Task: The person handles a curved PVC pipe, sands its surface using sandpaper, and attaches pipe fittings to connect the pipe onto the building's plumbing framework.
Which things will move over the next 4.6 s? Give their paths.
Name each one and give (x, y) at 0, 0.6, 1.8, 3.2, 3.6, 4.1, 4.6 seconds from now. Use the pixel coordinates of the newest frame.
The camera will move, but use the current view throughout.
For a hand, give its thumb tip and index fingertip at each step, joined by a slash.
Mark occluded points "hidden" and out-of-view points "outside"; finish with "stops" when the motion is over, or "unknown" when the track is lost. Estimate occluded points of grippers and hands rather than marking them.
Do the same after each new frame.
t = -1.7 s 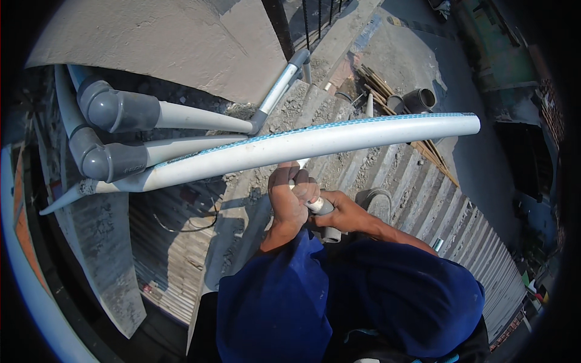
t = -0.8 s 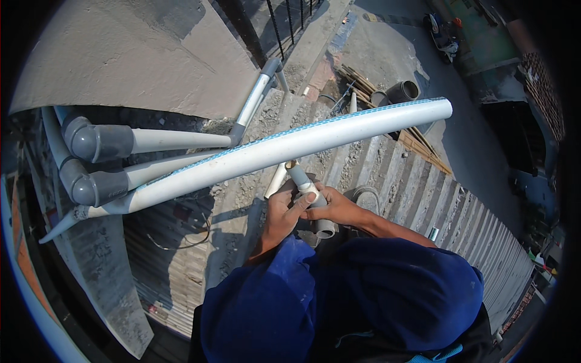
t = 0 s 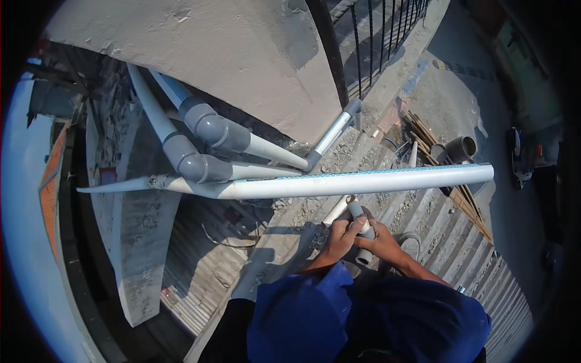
long bent white PVC pipe with blue print: (263, 189) (263, 189) (380, 161) (363, 225) (368, 236) (377, 241) (378, 248)
grey elbow fitting with white pipe stub: (365, 228) (356, 223) (495, 182) (504, 224) (506, 235) (493, 244) (486, 246)
left hand: (360, 219)/(363, 221) (324, 204)/(347, 201) (439, 181)/(451, 139) (442, 255)/(423, 235) (440, 262)/(424, 242) (442, 265)/(425, 247) (427, 269)/(419, 242)
right hand: (349, 241)/(351, 229) (347, 234)/(352, 218) (508, 188)/(500, 177) (503, 236)/(505, 211) (503, 248)/(508, 223) (487, 260)/(495, 235) (481, 265)/(484, 240)

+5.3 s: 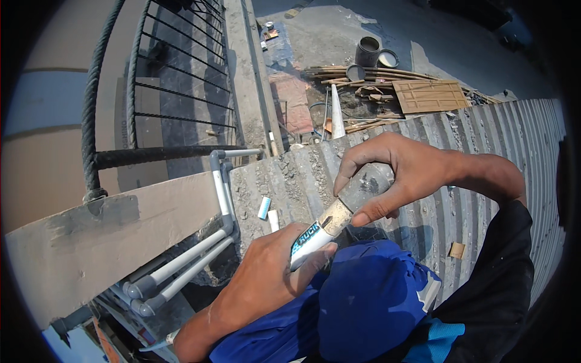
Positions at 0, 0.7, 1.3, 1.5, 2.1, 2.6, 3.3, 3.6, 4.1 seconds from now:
long bent white PVC pipe with blue print: (307, 245) (240, 302) (240, 307) (242, 312) (327, 256) (311, 264) (289, 270) (202, 319) (286, 249)
grey elbow fitting with white pipe stub: (354, 197) (368, 219) (348, 252) (365, 249) (343, 245) (411, 124) (344, 257) (346, 240) (324, 211)
left hand: (334, 251)/(310, 239) (344, 259)/(322, 244) (326, 274)/(326, 244) (328, 270)/(326, 251) (339, 261)/(325, 254) (331, 268)/(313, 262) (314, 281)/(303, 258) (304, 272)/(295, 249) (312, 267)/(282, 231)
right hand: (359, 224)/(346, 193) (387, 240)/(372, 221) (373, 235)/(368, 220) (381, 248)/(379, 226) (370, 240)/(364, 226) (405, 146)/(414, 119) (341, 254)/(306, 256) (343, 265)/(311, 258) (309, 248)/(283, 212)

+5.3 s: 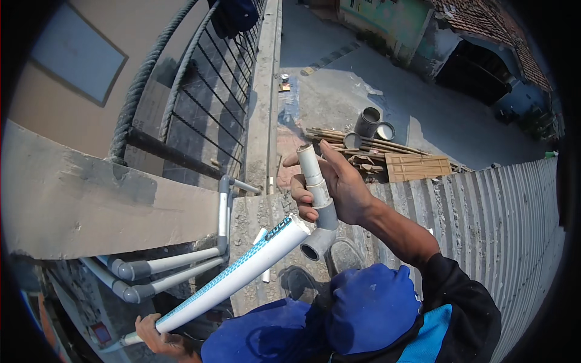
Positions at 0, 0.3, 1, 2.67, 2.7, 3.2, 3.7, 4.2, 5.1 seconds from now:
long bent white PVC pipe with blue print: (222, 284) (218, 289) (212, 297) (156, 338) (156, 338) (157, 336) (156, 335) (177, 321) (238, 292)
grey elbow fitting with white pipe stub: (323, 204) (318, 201) (322, 202) (264, 297) (264, 297) (237, 325) (238, 304) (299, 269) (420, 290)
left hand: (161, 335)/(158, 319) (162, 335)/(151, 318) (168, 349)/(141, 333) (135, 344)/(140, 333) (135, 343)/(141, 332) (127, 346)/(130, 340) (125, 352)/(128, 345) (132, 347)/(139, 341) (114, 283)/(132, 294)
right hand: (326, 139)/(287, 170) (319, 144)/(287, 166) (311, 175)/(294, 165) (290, 271)/(276, 227) (287, 273)/(277, 230) (291, 295)/(275, 267) (304, 272)/(277, 295) (317, 254)/(289, 250) (415, 291)/(421, 288)

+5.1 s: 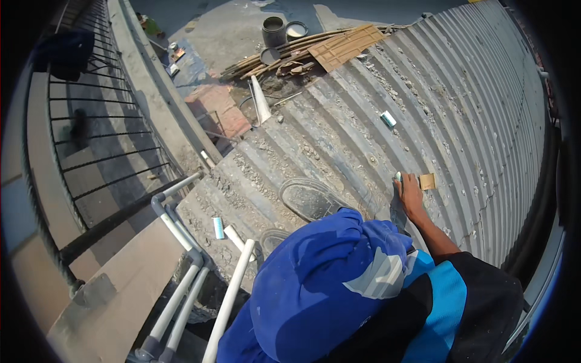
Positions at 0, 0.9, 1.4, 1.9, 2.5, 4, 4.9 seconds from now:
long bent white PVC pipe with blue print: (229, 299) outside outside outside outside (180, 243) (102, 210)
grey elbow fitting with white pipe stub: (399, 186) (369, 205) stops
right hand: (395, 181)/(400, 174) (361, 134)/(362, 130) (25, 112)/(26, 108) outside outside (246, 232)/(247, 220) (274, 211)/(271, 193)

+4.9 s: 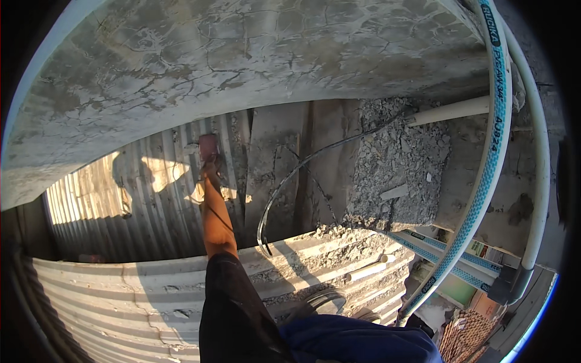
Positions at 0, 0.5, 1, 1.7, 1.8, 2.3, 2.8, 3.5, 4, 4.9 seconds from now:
long bent white PVC pipe with blue print: (477, 209) (375, 183) (375, 250) (388, 291) (388, 293) (385, 312) (404, 324) (387, 309) (395, 305) (401, 298)
reddish sandpaper sheet with white and blue backing: (209, 147) (148, 169) (386, 298) (378, 268) (386, 270) (376, 312) (404, 321) (388, 288) (400, 288) (384, 289)
left hand: (209, 154)/(213, 156) (167, 188)/(164, 176) (393, 332)/(416, 324) (384, 289)/(389, 282) (387, 292)/(391, 287) (384, 318)/(383, 305) (387, 328)/(396, 318) (377, 311)/(378, 304) (386, 310)/(366, 307) (390, 301)/(371, 309)
right hand: (386, 330)/(391, 328) (385, 322)/(388, 316) (392, 302)/(397, 297) (405, 319)/(426, 296) (401, 307)/(413, 284) (381, 330)/(394, 317) (412, 329)/(421, 321) (418, 298)/(409, 289) (420, 297)/(412, 294) (410, 302)/(403, 295)

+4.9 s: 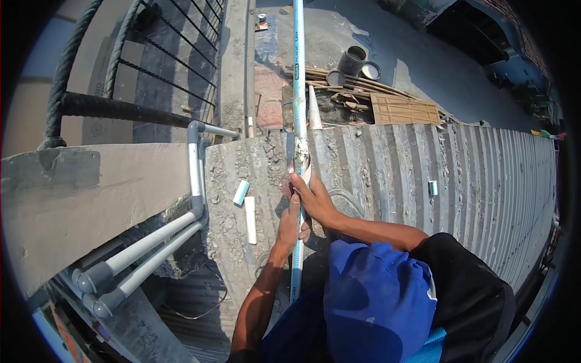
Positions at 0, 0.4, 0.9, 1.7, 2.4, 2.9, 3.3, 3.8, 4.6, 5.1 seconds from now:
long bent white PVC pipe with blue print: (300, 168) (316, 168) (337, 198) (341, 181) (343, 165) (341, 165) (329, 178) (329, 181) (328, 190) (335, 193)
reddish sandpaper sheet with white and blue backing: (295, 180) (346, 143) (339, 169) (352, 147) (343, 190) (338, 190) (333, 139) (335, 140) (333, 163) (339, 164)
left hand: (293, 195)/(308, 211) (318, 192)/(322, 201) (341, 207)/(322, 211) (339, 205)/(325, 208) (334, 204)/(322, 206) (334, 199)/(327, 203) (327, 198)/(326, 211) (324, 199)/(329, 208) (327, 200)/(324, 208) (339, 207)/(323, 209)
right hand: (299, 165)/(299, 162) (350, 158)/(348, 130) (352, 179)/(336, 166) (364, 160)/(349, 141) (352, 200)/(343, 179) (340, 203)/(336, 181) (336, 176)/(335, 151) (338, 168)/(340, 146) (334, 190)/(333, 168) (345, 182)/(340, 160)

